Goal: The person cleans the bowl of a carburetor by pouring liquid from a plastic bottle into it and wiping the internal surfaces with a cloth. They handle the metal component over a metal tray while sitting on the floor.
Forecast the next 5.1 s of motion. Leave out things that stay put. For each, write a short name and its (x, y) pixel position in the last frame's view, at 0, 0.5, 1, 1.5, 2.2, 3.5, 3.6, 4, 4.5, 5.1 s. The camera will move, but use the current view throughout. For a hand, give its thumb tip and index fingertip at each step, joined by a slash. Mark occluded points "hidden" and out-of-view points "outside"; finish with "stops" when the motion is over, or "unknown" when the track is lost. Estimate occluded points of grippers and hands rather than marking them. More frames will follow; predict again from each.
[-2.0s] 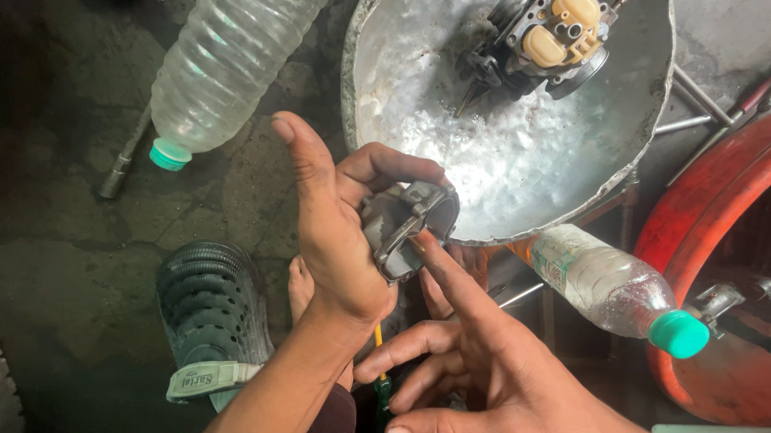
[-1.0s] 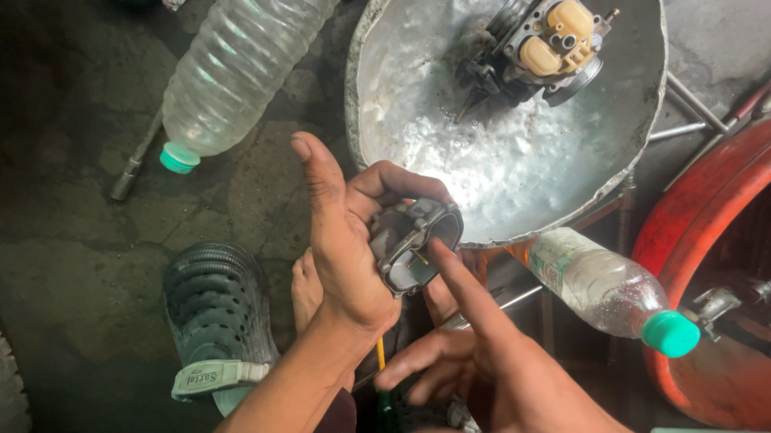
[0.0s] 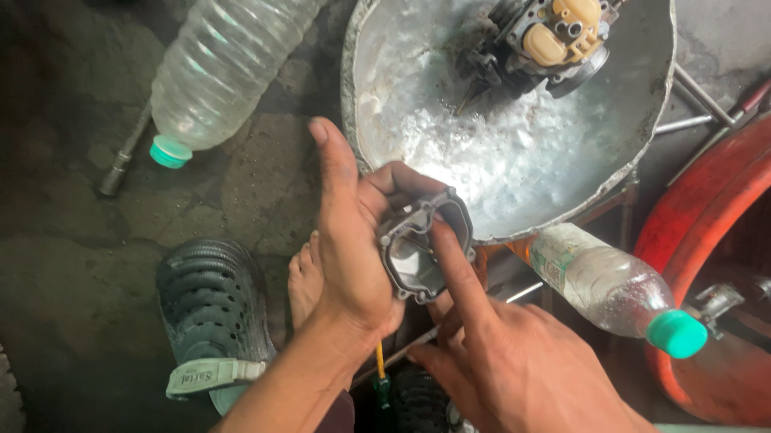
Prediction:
metal carburetor float bowl: (425, 245) (431, 249) (426, 254) (447, 267) (427, 268) (401, 256) (405, 257) (401, 242) stops
left hand: (311, 138)/(429, 199) (327, 140)/(432, 202) (300, 139)/(431, 200) (338, 143)/(455, 217) (327, 147)/(435, 224) (302, 164)/(409, 213) (311, 162)/(411, 214) (302, 156)/(402, 197) stops
right hand: (423, 360)/(449, 228) (438, 354)/(463, 235) (446, 375)/(452, 266) (432, 393)/(422, 278) (421, 387)/(427, 260) (441, 365)/(433, 274) (444, 369)/(430, 280) (457, 298)/(454, 254) (420, 254)/(418, 235) (434, 273)/(436, 250)

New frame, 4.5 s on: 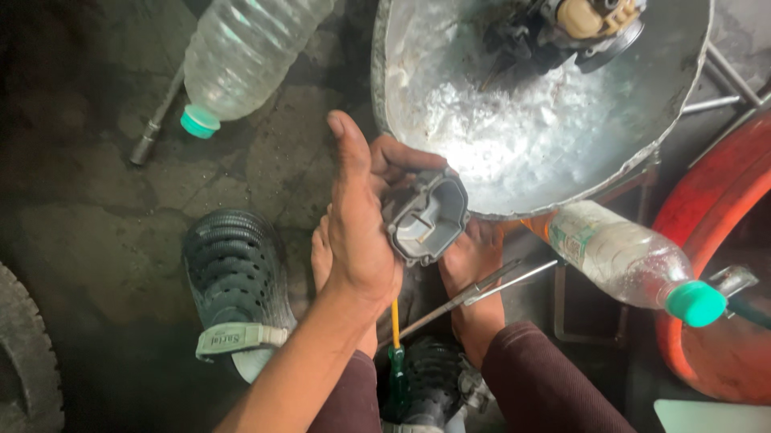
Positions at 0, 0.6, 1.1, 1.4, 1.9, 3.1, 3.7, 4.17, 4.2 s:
metal carburetor float bowl: (426, 216) (428, 221) (429, 223) (428, 225) (429, 224) (421, 243) (421, 243) (422, 208) (422, 206)
grey-white cloth rag: hidden (590, 343) (509, 334) (513, 311) (502, 280) (542, 353) (541, 351) (549, 349) (549, 349)
left hand: (331, 128)/(430, 167) (330, 130)/(431, 172) (339, 130)/(435, 177) (340, 134)/(437, 184) (345, 135)/(436, 184) (315, 121)/(439, 222) (320, 89)/(442, 216) (365, 60)/(419, 174) (369, 57)/(421, 174)
right hand: (437, 238)/(436, 219) (451, 256)/(454, 234) (516, 329)/(502, 296) (511, 305)/(494, 270) (500, 270)/(502, 236) (536, 337)/(520, 325) (540, 338)/(525, 322) (553, 333)/(537, 315) (553, 332)/(537, 315)

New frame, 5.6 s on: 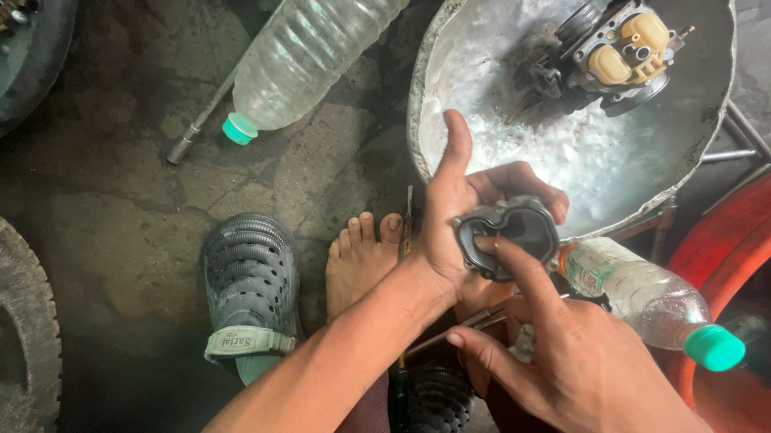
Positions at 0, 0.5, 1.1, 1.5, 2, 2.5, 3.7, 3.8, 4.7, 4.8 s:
metal carburetor float bowl: (507, 237) (504, 224) (514, 212) (535, 214) (531, 223) (504, 219) (528, 232) (522, 230) (517, 226) (517, 226)
grey-white cloth rag: (525, 343) (511, 360) (548, 351) (536, 343) (534, 332) (584, 346) (544, 331) (580, 269) (538, 307) (538, 306)
left hand: (438, 116)/(532, 199) (432, 120)/(525, 185) (431, 95)/(527, 172) (471, 100)/(554, 189) (480, 101)/(534, 196) (424, 100)/(520, 176) (453, 116)/(541, 199) (442, 113)/(536, 196) (438, 111)/(530, 193) (440, 120)/(531, 192)
right hand: (466, 342)/(497, 240) (450, 351)/(469, 230) (503, 347)/(523, 250) (498, 326)/(526, 235) (483, 330)/(526, 245) (643, 302)/(590, 274) (519, 258)/(534, 236) (511, 269)/(527, 235) (520, 282)/(524, 251) (529, 272)/(533, 249)

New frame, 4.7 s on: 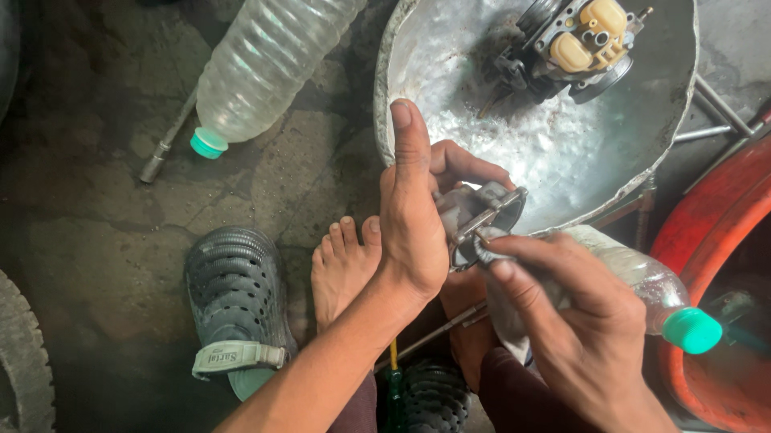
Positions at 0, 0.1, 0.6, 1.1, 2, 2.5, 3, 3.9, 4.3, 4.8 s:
metal carburetor float bowl: (482, 221) (482, 221) (486, 224) (482, 223) (484, 228) (484, 235) (477, 229) (455, 226) (453, 225) (462, 230)
grey-white cloth rag: (512, 301) (511, 300) (502, 295) (511, 287) (524, 267) (529, 263) (512, 261) (489, 236) (479, 244) (488, 261)
left hand: (388, 111)/(496, 186) (393, 120)/(497, 185) (396, 125)/(498, 191) (396, 127)/(491, 192) (400, 131)/(491, 196) (405, 133)/(494, 201) (400, 142)/(481, 199) (366, 139)/(462, 190) (365, 136)/(459, 190) (375, 130)/(469, 204)
right hand: (493, 277)/(495, 245) (501, 266)/(503, 242) (492, 255)/(496, 233) (480, 249)/(492, 224) (474, 250)/(492, 224) (480, 241)/(500, 220) (473, 251)/(480, 233) (466, 280)/(449, 238) (487, 307)/(442, 232) (496, 325)/(453, 242)

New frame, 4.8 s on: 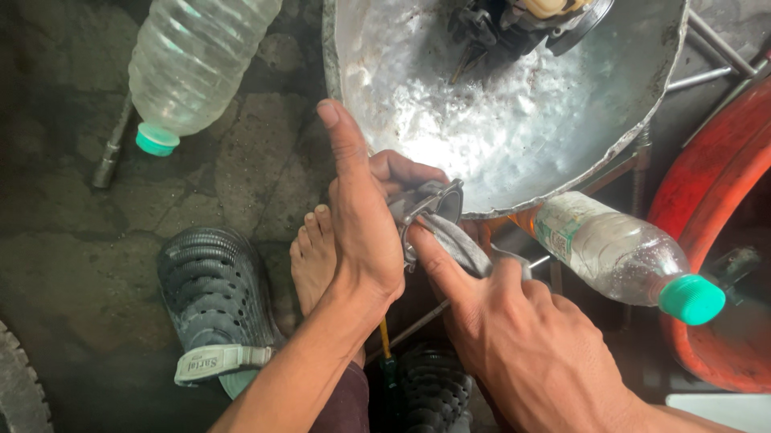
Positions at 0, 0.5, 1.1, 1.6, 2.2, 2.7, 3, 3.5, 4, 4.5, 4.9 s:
metal carburetor float bowl: (428, 219) (400, 223) (399, 222) (399, 222) (413, 228) (422, 232) (429, 234) (419, 234) (419, 240) (423, 238) (435, 234)
grey-white cloth rag: (464, 247) (443, 274) (437, 270) (443, 275) (457, 254) (489, 247) (470, 251) (449, 258) (462, 263) (477, 269) (495, 274)
left hand: (317, 119)/(437, 188) (279, 121)/(412, 187) (280, 128)/(406, 179) (276, 129)/(408, 176) (310, 129)/(418, 186) (325, 135)/(426, 193) (337, 134)/(433, 205) (334, 131)/(421, 204) (326, 134)/(419, 200) (331, 134)/(426, 196) (346, 134)/(439, 193)
right hand: (478, 313)/(426, 230) (443, 328)/(404, 209) (434, 299)/(412, 208) (430, 312)/(401, 216) (428, 260)/(433, 228) (454, 240)/(469, 206) (432, 241)/(445, 212) (425, 271)/(418, 226) (435, 264)/(428, 233) (484, 260)/(488, 226) (455, 262)/(452, 232)

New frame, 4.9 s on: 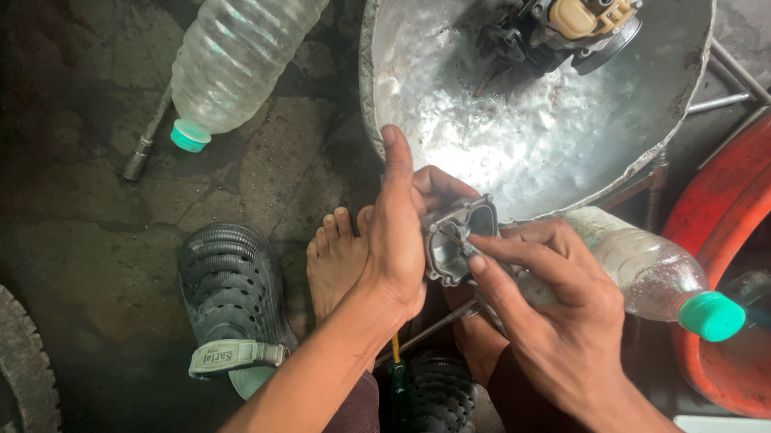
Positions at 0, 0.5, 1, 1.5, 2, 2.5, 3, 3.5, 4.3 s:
metal carburetor float bowl: (460, 239) (453, 243) (463, 240) (461, 246) (456, 245) (445, 242) (373, 300) (346, 340) (327, 367)
grey-white cloth rag: (518, 281) (469, 312) (484, 304) (502, 286) (499, 277) (484, 280) (467, 278) (425, 324) (443, 307)
yellow screwdriver with green handle: (395, 345) (395, 345) (395, 345) (395, 345) (395, 345) (395, 345) (395, 345) (395, 345) (548, 164)
left hand: (380, 138)/(464, 200) (374, 144)/(457, 206) (384, 139)/(472, 206) (385, 146)/(471, 207) (378, 148)/(466, 210) (363, 147)/(455, 201) (300, 172)/(399, 257) (279, 236)/(377, 312) (257, 272)/(357, 350)
right hand: (479, 268)/(477, 239) (460, 299)/(448, 247) (481, 269)/(456, 251) (466, 266)/(470, 238) (456, 269)/(464, 241) (476, 279)/(476, 254) (477, 288)/(478, 267) (405, 271)/(408, 268) (612, 169)/(576, 143)

